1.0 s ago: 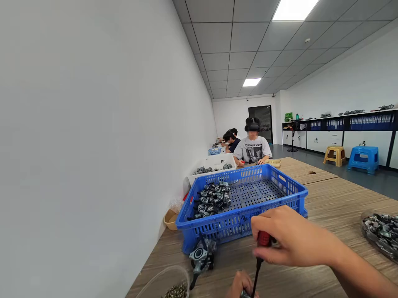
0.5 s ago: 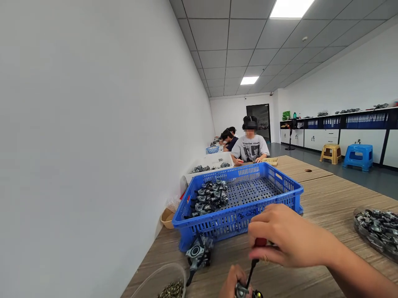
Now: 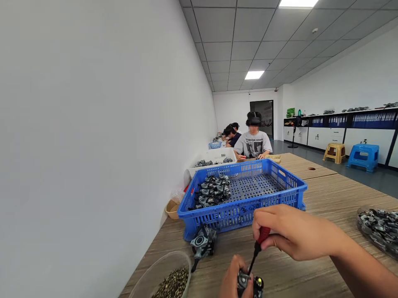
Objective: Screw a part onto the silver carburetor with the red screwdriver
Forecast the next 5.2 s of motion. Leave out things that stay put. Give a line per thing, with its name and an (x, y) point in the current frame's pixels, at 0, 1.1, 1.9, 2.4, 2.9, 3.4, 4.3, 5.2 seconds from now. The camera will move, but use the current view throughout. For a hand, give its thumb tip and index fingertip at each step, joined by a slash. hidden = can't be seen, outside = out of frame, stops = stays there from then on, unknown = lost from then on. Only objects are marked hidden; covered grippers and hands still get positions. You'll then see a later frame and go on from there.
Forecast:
red-handled screwdriver: (258, 245) (253, 234) (254, 239) (254, 242) (255, 246) (256, 238) (253, 239) (256, 234)
silver carburetor with black hose: (249, 287) outside (253, 297) (255, 296) (255, 296) stops
left hand: (251, 272)/(244, 277) (253, 286)/(248, 270) (254, 280)/(249, 268) (254, 277)/(250, 267) (256, 278)/(250, 268) (256, 276)/(250, 266) (255, 274)/(250, 269) (257, 274)/(252, 265)
right hand: (265, 242)/(262, 244) (253, 233)/(252, 225) (260, 239)/(247, 234) (250, 242)/(253, 237) (261, 243)/(257, 247) (250, 235)/(256, 229) (254, 238)/(253, 237) (254, 232)/(256, 222)

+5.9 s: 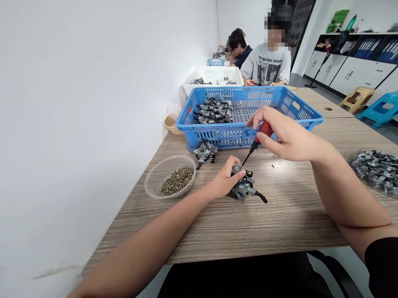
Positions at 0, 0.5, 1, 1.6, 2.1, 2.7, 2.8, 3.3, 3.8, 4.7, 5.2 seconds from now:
red-handled screwdriver: (256, 142) (253, 141) (260, 145) (272, 157) (273, 165) (275, 167) (276, 160) (279, 161) (272, 160) (276, 170) (277, 169)
silver carburetor with black hose: (243, 184) (243, 184) (247, 190) (248, 190) (249, 191) (250, 193) (248, 193) (250, 198) (248, 194) stops
left hand: (245, 170)/(240, 168) (248, 171)/(241, 169) (252, 179)/(247, 176) (253, 182)/(249, 177) (255, 183)/(250, 176) (257, 185)/(253, 176) (256, 185)/(252, 177) (257, 187)/(252, 179) (258, 186)/(253, 176) (254, 184)/(249, 177) (254, 183)/(250, 177)
right hand: (254, 138)/(255, 132) (246, 129)/(251, 124) (258, 141)/(262, 135) (269, 154)/(281, 148) (276, 169)/(274, 160) (273, 167)/(280, 152) (271, 158)/(281, 145) (276, 145)/(285, 142) (266, 151)/(273, 143) (279, 168)/(279, 156) (276, 162)/(280, 153)

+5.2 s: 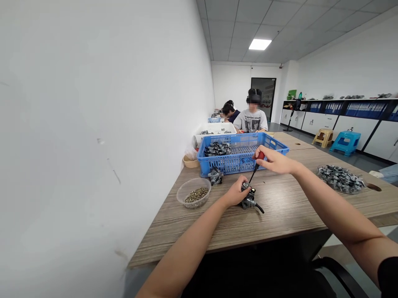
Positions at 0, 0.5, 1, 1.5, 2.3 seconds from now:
right hand: (255, 161)/(257, 159) (256, 161)/(257, 160) (258, 165)/(257, 162) (258, 163)/(257, 162) (266, 162)/(268, 161)

